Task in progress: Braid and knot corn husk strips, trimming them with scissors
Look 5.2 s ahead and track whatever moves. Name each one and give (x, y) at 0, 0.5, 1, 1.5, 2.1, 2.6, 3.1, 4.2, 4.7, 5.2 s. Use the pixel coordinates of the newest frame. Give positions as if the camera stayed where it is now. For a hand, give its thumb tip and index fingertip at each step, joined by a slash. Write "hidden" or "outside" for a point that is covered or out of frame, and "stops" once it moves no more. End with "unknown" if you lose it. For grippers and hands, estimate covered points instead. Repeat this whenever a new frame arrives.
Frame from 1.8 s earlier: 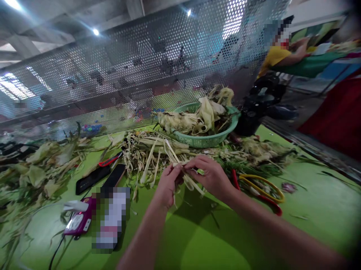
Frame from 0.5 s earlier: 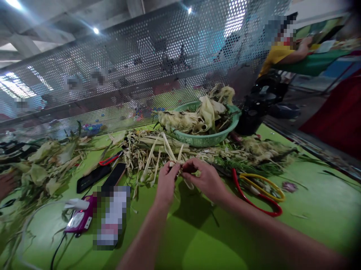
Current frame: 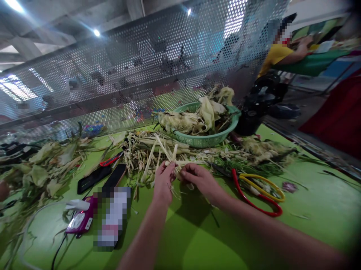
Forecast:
braided corn husk strips: (175, 165) (183, 164) (186, 166) (184, 168) (185, 168) (183, 170) (184, 173) (183, 174) (182, 177) (188, 179)
left hand: (176, 163)/(174, 166) (185, 170)/(186, 174) (191, 172)/(193, 173) (186, 170)/(187, 173) (186, 174)/(184, 173) (188, 175)/(182, 168) (190, 181)/(185, 173) (190, 180)/(185, 175) (190, 183)/(185, 176) (198, 188)/(194, 180)
right hand: (182, 172)/(182, 175) (188, 168)/(186, 168) (187, 166)/(191, 166) (197, 156)/(192, 156) (191, 167)/(189, 167) (191, 168)/(187, 169) (192, 171)/(189, 172) (188, 174)/(184, 170) (187, 176)/(181, 172) (184, 176)/(186, 179)

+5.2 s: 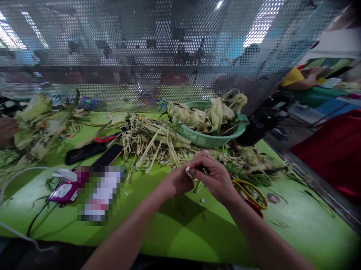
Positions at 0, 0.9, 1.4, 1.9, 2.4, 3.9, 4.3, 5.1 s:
braided corn husk strips: (189, 172) (187, 161) (192, 166) (183, 157) (177, 155) (190, 167) (188, 160) (191, 158)
left hand: (194, 182)/(192, 175) (191, 162)/(192, 161) (196, 169)/(191, 172) (182, 154)/(180, 157) (176, 150)/(178, 156) (198, 176)/(194, 181) (189, 159)/(189, 164) (197, 169)/(192, 155)
right hand: (188, 168)/(189, 171) (192, 160)/(188, 159) (198, 156)/(199, 158) (193, 158)/(194, 158) (191, 164)/(196, 170) (193, 160)/(195, 163) (199, 154)/(196, 154) (189, 162)/(187, 166)

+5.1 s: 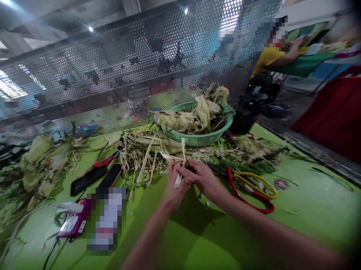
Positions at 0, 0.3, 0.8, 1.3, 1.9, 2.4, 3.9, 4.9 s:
braided corn husk strips: (182, 164) (182, 164) (175, 167) (177, 167) (179, 168) (185, 168) (178, 165) (182, 167)
left hand: (188, 175)/(184, 160) (188, 171)/(189, 163) (175, 162)/(179, 163) (175, 163)/(179, 163) (180, 167)/(179, 171) (189, 172)/(189, 175) (177, 164)/(179, 166) (184, 171)/(185, 173)
right hand: (181, 169)/(182, 173) (186, 173)/(186, 175) (184, 173)/(185, 174) (183, 166)/(181, 163) (185, 166)/(185, 169) (186, 163)/(188, 166) (183, 166)/(181, 166) (183, 166)/(184, 164)

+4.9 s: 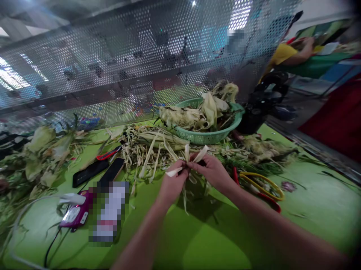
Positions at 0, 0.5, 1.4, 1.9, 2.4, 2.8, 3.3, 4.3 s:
braided corn husk strips: (188, 164) (192, 165) (181, 163) (186, 165) (179, 169) (179, 163) (180, 162) (188, 163)
left hand: (189, 168)/(190, 170) (194, 170)/(195, 171) (182, 161)/(182, 166) (186, 164)/(185, 170) (183, 168)/(182, 172) (181, 161)/(181, 164) (180, 160)/(181, 162) (190, 166)/(191, 168)
right hand: (189, 163)/(190, 161) (191, 159)/(195, 160) (185, 169)/(190, 172) (190, 161)/(193, 163) (180, 185)/(172, 183) (191, 168)/(190, 167) (190, 163)/(188, 166) (194, 161)/(195, 157)

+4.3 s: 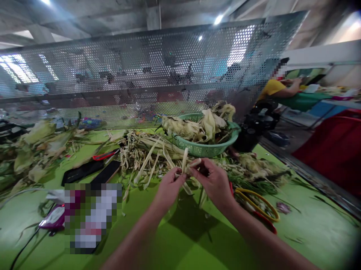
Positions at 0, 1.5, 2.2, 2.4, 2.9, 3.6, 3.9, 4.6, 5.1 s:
braided corn husk strips: (185, 170) (181, 171) (185, 172) (185, 173) (184, 178) (181, 176) (182, 178) (183, 185) (183, 186)
left hand: (187, 173)/(187, 177) (184, 177)/(186, 180) (189, 179)/(193, 182) (189, 179)/(191, 180) (185, 178)/(187, 177) (186, 180)/(179, 177) (185, 183)/(180, 178) (183, 187)/(179, 185) (183, 189)/(180, 188)
right hand: (192, 169)/(192, 166) (185, 173)/(185, 173) (188, 168)/(190, 168) (192, 165)/(192, 162) (189, 175)/(189, 174) (189, 175)/(186, 176) (188, 178)/(185, 180) (187, 181)/(183, 183) (188, 184)/(183, 186)

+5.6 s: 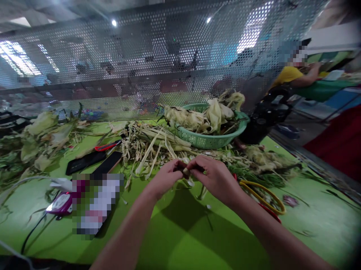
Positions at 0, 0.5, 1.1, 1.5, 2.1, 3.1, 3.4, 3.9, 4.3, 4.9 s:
braided corn husk strips: (187, 173) (188, 171) (186, 170) (188, 176) (187, 173) (183, 159) (183, 159) (192, 164) (189, 167) (184, 160)
left hand: (184, 177)/(189, 171) (191, 174)/(190, 172) (187, 171)/(190, 173) (186, 171)/(190, 178) (188, 168)/(188, 169) (185, 162)/(181, 159) (182, 159)/(178, 158) (190, 169)/(191, 171) (188, 171)/(191, 177) (185, 164)/(187, 162)
right hand: (193, 169)/(189, 171) (196, 168)/(191, 170) (193, 169)/(188, 169) (192, 170)/(186, 169) (192, 168)/(186, 164) (191, 161)/(192, 163) (192, 161)/(197, 167) (198, 154)/(197, 157) (190, 164)/(191, 164) (194, 158)/(195, 164)

